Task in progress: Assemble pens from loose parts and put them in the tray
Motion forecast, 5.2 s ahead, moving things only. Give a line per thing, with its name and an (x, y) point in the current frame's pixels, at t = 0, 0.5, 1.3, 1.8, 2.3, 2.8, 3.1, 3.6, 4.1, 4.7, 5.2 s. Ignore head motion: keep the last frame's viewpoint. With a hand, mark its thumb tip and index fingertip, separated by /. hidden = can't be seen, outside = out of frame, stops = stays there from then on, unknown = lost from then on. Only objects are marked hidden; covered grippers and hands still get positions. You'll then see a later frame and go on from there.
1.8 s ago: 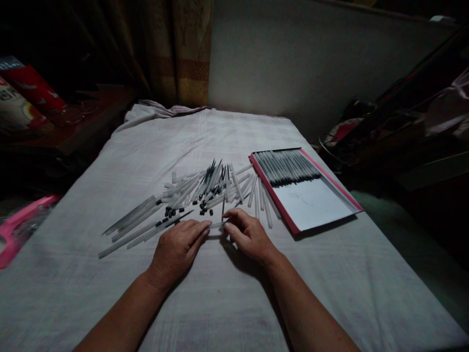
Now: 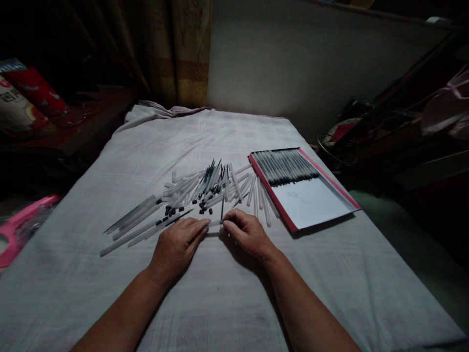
translucent pen with black end plug: (213, 224) (215, 219) (231, 219) (227, 200) (211, 211) (210, 216) (209, 216) (207, 216) (281, 158) (282, 161) hidden
small clear pen cap: hidden hidden (207, 191) (195, 187) (187, 208) (195, 213) (196, 213) (194, 213) hidden hidden hidden
left hand: (206, 231)/(210, 224) (209, 228)/(213, 218) (210, 193)/(206, 192) (199, 193)/(198, 183) (191, 207)/(186, 206) (201, 213)/(197, 208) (201, 211)/(198, 210) (200, 212)/(195, 211) (192, 204)/(187, 195) (195, 206)/(194, 203) (195, 209)/(194, 204)
right hand: (224, 223)/(225, 226) (224, 219)/(223, 219) (245, 204)/(245, 210) (245, 205)/(240, 203) (235, 217)/(228, 213) (227, 223)/(222, 219) (226, 221)/(218, 221) (223, 223)/(215, 226) (293, 167)/(287, 169) (285, 166)/(285, 166) (277, 168)/(273, 166)

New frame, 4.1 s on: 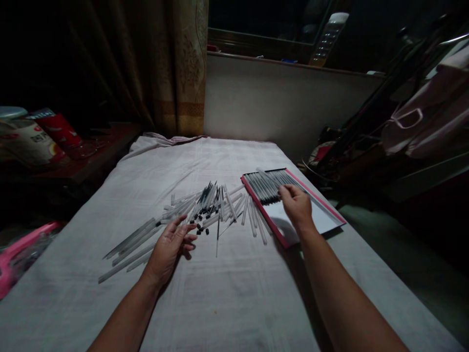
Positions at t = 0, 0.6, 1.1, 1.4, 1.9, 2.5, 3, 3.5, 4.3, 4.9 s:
translucent pen barrel: hidden hidden hidden (231, 217) (209, 239) (192, 255) (195, 245) (196, 247) (191, 241) (193, 244)
thin black ink refill: (218, 235) (218, 235) (218, 235) (218, 235) (218, 235) (216, 232) (235, 230) (217, 241) hidden hidden
left hand: (191, 225)/(186, 217) (194, 227)/(192, 224) (194, 229)/(193, 225) (193, 231)/(192, 226) (203, 245)/(205, 229) (190, 254)/(192, 247) (191, 254)/(193, 243) (194, 257)/(195, 246) (187, 251)/(191, 237) (191, 254)/(194, 242)
right hand: (279, 188)/(276, 189) (275, 186)/(276, 186) (267, 188)/(263, 186) (233, 216)/(237, 215) (227, 239)/(223, 239) (217, 242)/(215, 242) (248, 222)/(249, 221) (230, 231)/(233, 231) (207, 233)/(207, 228) (213, 230)/(210, 228)

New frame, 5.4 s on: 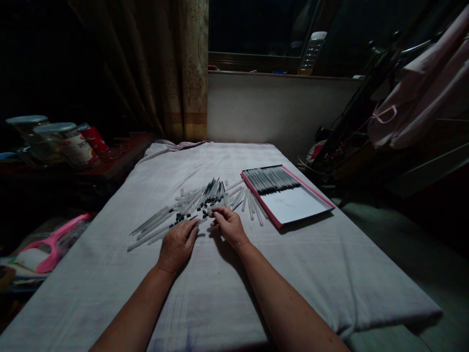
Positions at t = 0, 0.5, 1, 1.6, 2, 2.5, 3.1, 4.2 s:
translucent pen barrel: (199, 221) (200, 222) (201, 221) (218, 215) (216, 214) (216, 214) (217, 215) (224, 213)
small black end plug: (211, 214) (207, 217) (207, 216) (216, 213) (221, 212) (222, 213) (222, 214) hidden
left hand: (197, 228)/(199, 221) (197, 228)/(199, 221) (199, 227)/(202, 222) (213, 219)/(219, 213) (211, 219)/(216, 213) (212, 218)/(216, 214) (212, 219)/(217, 214) (219, 216)/(221, 214)
right hand: (211, 212)/(210, 210) (208, 218)/(205, 215) (210, 220)/(203, 218) (224, 208)/(228, 224) (224, 211)/(221, 213) (224, 212)/(222, 215) (224, 212)/(223, 215) (232, 204)/(235, 208)

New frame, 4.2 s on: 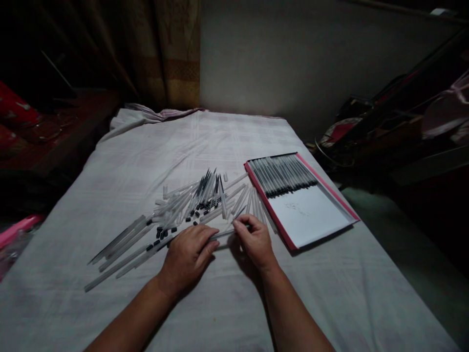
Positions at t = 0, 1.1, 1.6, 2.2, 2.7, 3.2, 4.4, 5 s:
translucent pen barrel: (221, 234) (242, 207) (212, 228) (209, 231) (205, 232) (296, 164) hidden hidden
small clear pen cap: hidden (207, 218) (187, 227) (194, 230) (191, 231) hidden hidden hidden
left hand: (214, 241)/(217, 233) (207, 225)/(207, 217) (186, 223)/(181, 225) (193, 226)/(194, 227) (193, 226)/(192, 229) (195, 226)/(195, 220) (185, 226)/(194, 232) (190, 227)/(196, 235)
right hand: (233, 222)/(236, 225) (261, 206)/(261, 210) (235, 224)/(234, 224) (225, 235)/(222, 235) (222, 234)/(218, 238) (305, 175)/(304, 175) (261, 178)/(256, 177) (223, 210)/(222, 200)

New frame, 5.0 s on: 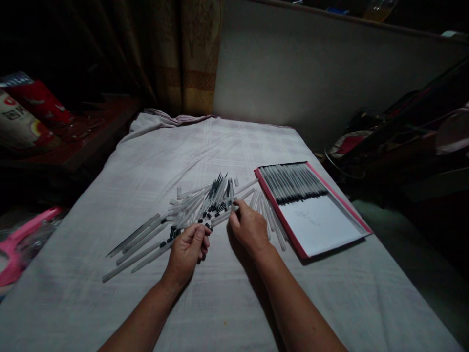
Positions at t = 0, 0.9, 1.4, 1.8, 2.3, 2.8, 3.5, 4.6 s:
translucent pen barrel: (232, 198) (214, 229) (212, 228) (213, 226) (211, 226) (206, 222) (204, 222) (213, 223)
thin black ink refill: hidden hidden (224, 200) (239, 206) (236, 215) (215, 216) hidden hidden
small black end plug: hidden hidden hidden hidden hidden hidden (210, 229) (231, 221)
left hand: (205, 226)/(209, 236) (210, 236)/(215, 226) (208, 235)/(212, 227) (206, 234)/(211, 225) (207, 233)/(211, 224) (201, 230)/(203, 221) (198, 228)/(204, 218) (205, 233)/(212, 223)
right hand: (234, 213)/(233, 203) (225, 226)/(216, 226) (225, 206)/(219, 204) (260, 201)/(257, 199) (261, 202)/(262, 202) (225, 221)/(218, 217) (212, 230)/(210, 230) (231, 222)/(230, 218)

